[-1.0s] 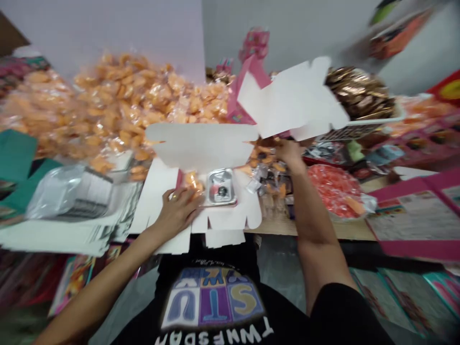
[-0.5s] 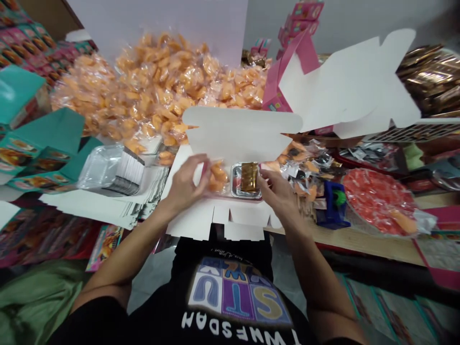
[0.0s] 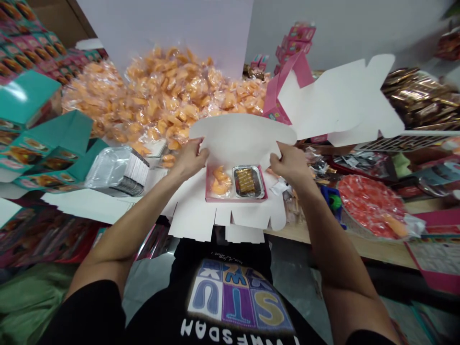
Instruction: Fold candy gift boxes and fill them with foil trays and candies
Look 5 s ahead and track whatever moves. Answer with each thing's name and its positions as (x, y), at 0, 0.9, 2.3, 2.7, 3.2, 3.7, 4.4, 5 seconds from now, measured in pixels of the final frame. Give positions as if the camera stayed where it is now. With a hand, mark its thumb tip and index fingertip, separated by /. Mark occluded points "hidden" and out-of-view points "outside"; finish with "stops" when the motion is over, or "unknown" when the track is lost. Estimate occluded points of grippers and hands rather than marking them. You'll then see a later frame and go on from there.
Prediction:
pink candy gift box: (236, 178) (236, 188) (231, 162) (229, 163) (227, 164) (241, 173) (245, 179) (246, 179)
left hand: (206, 151)/(209, 150) (216, 201)/(218, 183) (198, 143)/(196, 147) (198, 150)/(200, 151) (211, 146)/(211, 152) (242, 168)/(244, 161) (245, 178)/(250, 172) (249, 180)/(250, 179)
right hand: (272, 155)/(268, 155) (260, 195)/(255, 177) (255, 163)/(249, 149) (255, 164)/(249, 149) (253, 163)/(242, 151) (277, 166)/(264, 156) (338, 214)/(344, 222) (302, 204)/(297, 202)

